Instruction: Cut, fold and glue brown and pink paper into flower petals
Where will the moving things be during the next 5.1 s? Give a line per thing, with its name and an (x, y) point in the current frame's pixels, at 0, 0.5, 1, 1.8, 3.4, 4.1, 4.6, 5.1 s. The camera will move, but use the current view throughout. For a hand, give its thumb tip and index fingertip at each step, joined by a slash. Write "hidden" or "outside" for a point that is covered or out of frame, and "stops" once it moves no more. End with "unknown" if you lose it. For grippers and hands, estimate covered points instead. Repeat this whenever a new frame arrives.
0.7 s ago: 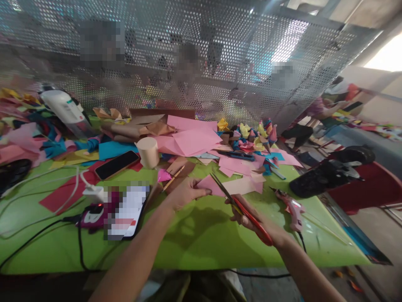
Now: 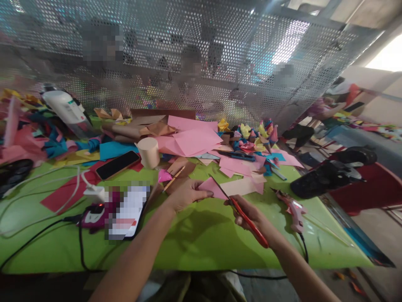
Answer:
scissors with red and yellow handles: (235, 205) (236, 203) (240, 181) (246, 185) stops
small folded pink paper triangle: (212, 187) (212, 188) (208, 181) (212, 172) (216, 168) (210, 175) (210, 175) (208, 179)
left hand: (218, 196)/(210, 198) (218, 196)/(210, 199) (216, 189)/(209, 191) (204, 176)/(202, 185) unknown
right hand: (231, 217)/(224, 206) (229, 214)/(226, 206) (245, 186)/(242, 180) (219, 173)/(222, 183) (222, 170)/(225, 179) (216, 176)/(220, 184) (216, 176)/(220, 183) (214, 178)/(217, 186)

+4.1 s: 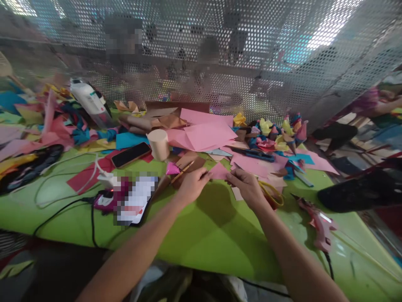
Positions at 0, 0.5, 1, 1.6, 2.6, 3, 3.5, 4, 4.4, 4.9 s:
small folded pink paper triangle: (219, 172) (219, 171) (217, 176) (218, 182) (216, 173) (216, 170) (206, 171) stops
large pink paper sheet: (209, 136) (209, 136) (209, 136) (209, 136) (209, 136) (209, 136) (209, 136) (207, 134) (211, 156) (213, 209)
left hand: (213, 174)/(208, 183) (209, 172)/(205, 182) (214, 175)/(210, 185) (215, 179)/(211, 187) (208, 172)/(204, 180) (206, 171)/(202, 181) (195, 170)/(192, 163) (197, 171)/(196, 160) (193, 164)/(189, 149) (204, 224)/(220, 227)
right hand: (225, 173)/(229, 182) (226, 173)/(229, 182) (223, 175)/(226, 184) (217, 179)/(219, 183) (219, 178)/(224, 187) (223, 174)/(229, 184) (217, 157)/(214, 157) (206, 146)/(200, 145) (238, 170)/(233, 167) (253, 210)/(248, 203)

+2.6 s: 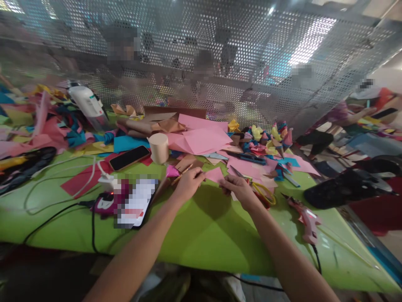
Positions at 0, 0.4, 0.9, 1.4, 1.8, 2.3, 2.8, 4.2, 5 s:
small folded pink paper triangle: (215, 175) (214, 173) (204, 173) stops
large pink paper sheet: (206, 140) (206, 140) (206, 140) (205, 138) (210, 159) (214, 210) (209, 213) (222, 212) (224, 211)
left hand: (207, 174)/(204, 182) (206, 173)/(202, 183) (195, 173)/(192, 166) (197, 173)/(195, 163) (193, 167)/(190, 152) (205, 224)/(221, 227) (213, 231)/(214, 236) (206, 216)/(203, 223) (208, 215)/(204, 222)
right hand: (219, 179)/(223, 188) (222, 175)/(228, 186) (215, 160)/(212, 160) (204, 150)/(199, 149) (236, 171)/(231, 168) (250, 209)/(245, 203) (250, 239)/(244, 234) (258, 253)/(251, 230) (260, 261)/(252, 234)

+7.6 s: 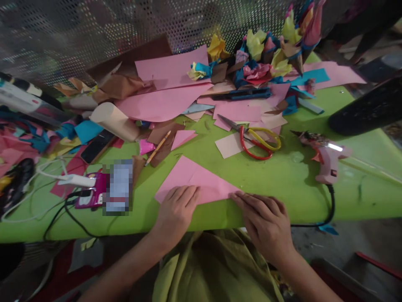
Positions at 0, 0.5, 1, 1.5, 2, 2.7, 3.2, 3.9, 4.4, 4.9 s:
large pink paper sheet: (195, 183) (192, 182) (193, 180) (196, 184) (192, 188) (211, 209) (212, 204) (215, 197) (207, 195) (210, 201)
left hand: (193, 199)/(205, 190) (209, 218)/(219, 196) (209, 217)/(216, 196) (188, 221)/(197, 201) (165, 231)/(173, 211) (188, 219)/(196, 208) (206, 232)/(203, 210) (188, 199)/(197, 200) (201, 210)/(209, 193) (203, 213)/(212, 198)
right hand: (245, 210)/(234, 191) (245, 211)/(232, 191) (230, 218)/(221, 198) (241, 216)/(232, 199) (241, 216)/(230, 200) (216, 186)/(211, 165) (213, 184)/(216, 167) (252, 194)/(246, 174) (248, 204)/(229, 191) (245, 226)/(230, 205)

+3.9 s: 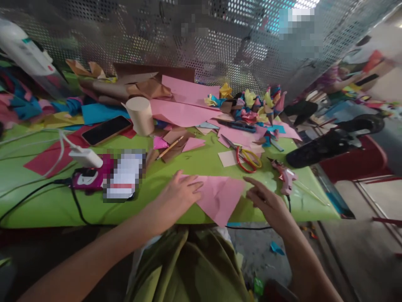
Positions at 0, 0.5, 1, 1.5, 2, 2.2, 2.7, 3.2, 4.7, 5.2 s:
large pink paper sheet: (217, 195) (210, 193) (210, 200) (212, 199) (209, 189) (209, 189) (210, 185) (211, 182) (220, 157) (212, 172)
left hand: (194, 194)/(201, 197) (205, 205)/(212, 192) (207, 207)/(213, 197) (190, 216)/(201, 202) (188, 219)/(196, 202) (187, 216)/(195, 202) (206, 229)/(214, 203) (206, 224)/(212, 197) (220, 145)/(216, 146) (217, 151)/(210, 154)
right hand: (246, 194)/(240, 181) (242, 204)/(228, 191) (236, 224)/(227, 204) (238, 211)/(228, 205) (233, 196)/(231, 201) (232, 196)/(231, 200) (232, 195)/(232, 202) (234, 204)/(228, 191) (227, 138)/(235, 145) (223, 146)/(220, 148)

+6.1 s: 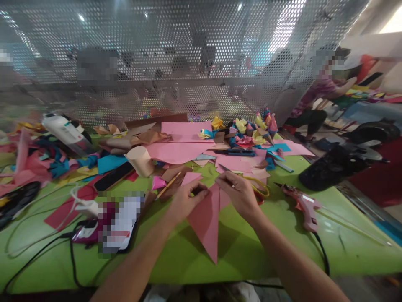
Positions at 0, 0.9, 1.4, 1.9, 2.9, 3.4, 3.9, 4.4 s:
large pink paper sheet: (209, 215) (212, 181) (220, 227) (219, 226) (223, 233) (220, 226) (218, 226) (216, 225)
left hand: (208, 191)/(207, 195) (182, 198)/(190, 196) (191, 251)/(202, 232) (200, 238)/(209, 221) (211, 261)/(226, 243) (207, 252)/(214, 226) (218, 248)/(224, 226) (213, 246)/(218, 227)
right hand: (217, 180)/(219, 187) (245, 187)/(246, 186) (260, 230)/(239, 221) (230, 234)/(221, 212) (253, 249)/(242, 249) (240, 256)/(225, 241) (243, 234)/(230, 225) (245, 163)/(238, 159)

